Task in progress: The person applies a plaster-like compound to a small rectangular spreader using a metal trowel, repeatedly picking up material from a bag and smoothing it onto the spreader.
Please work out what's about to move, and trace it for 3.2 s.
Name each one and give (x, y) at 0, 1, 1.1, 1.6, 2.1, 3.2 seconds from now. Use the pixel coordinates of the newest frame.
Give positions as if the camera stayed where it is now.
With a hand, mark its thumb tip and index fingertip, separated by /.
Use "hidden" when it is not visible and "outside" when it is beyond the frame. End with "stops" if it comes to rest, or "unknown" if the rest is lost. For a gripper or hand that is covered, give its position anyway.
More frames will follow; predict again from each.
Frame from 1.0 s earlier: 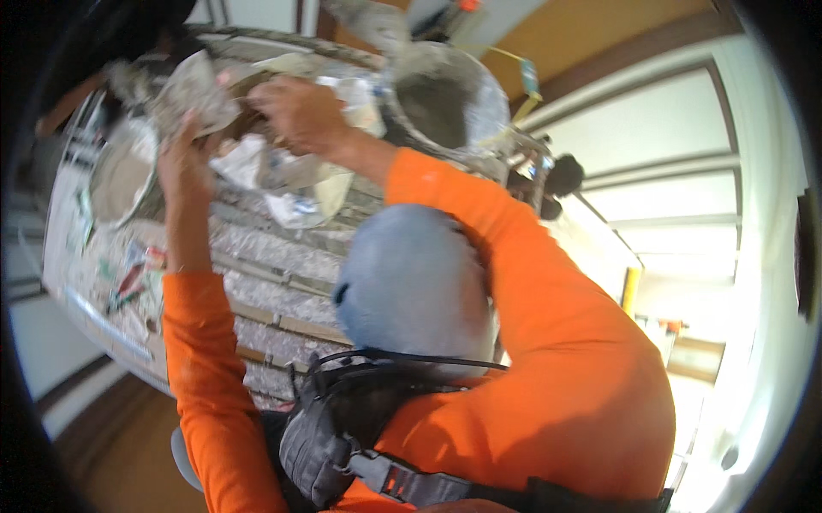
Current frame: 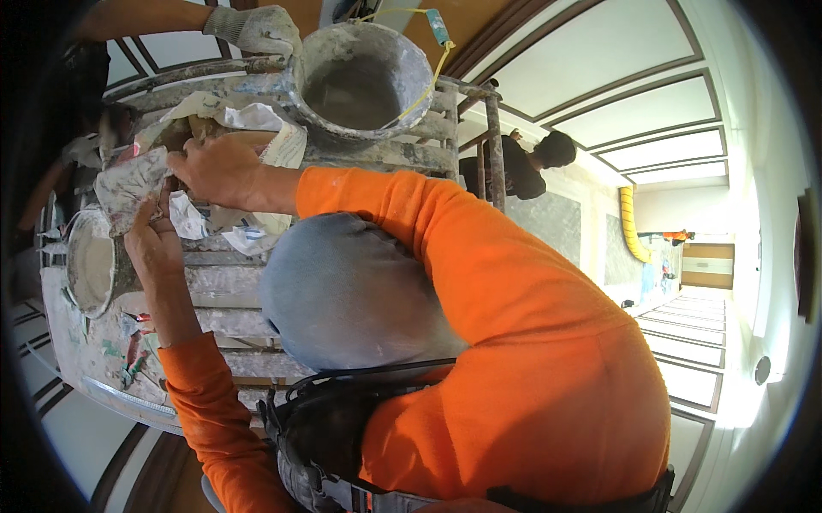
right hand: (188, 178)/(187, 162) (197, 153)/(198, 143) (192, 157)/(191, 145) (191, 157)/(193, 148) (187, 158)/(185, 148) (200, 158)/(193, 143)

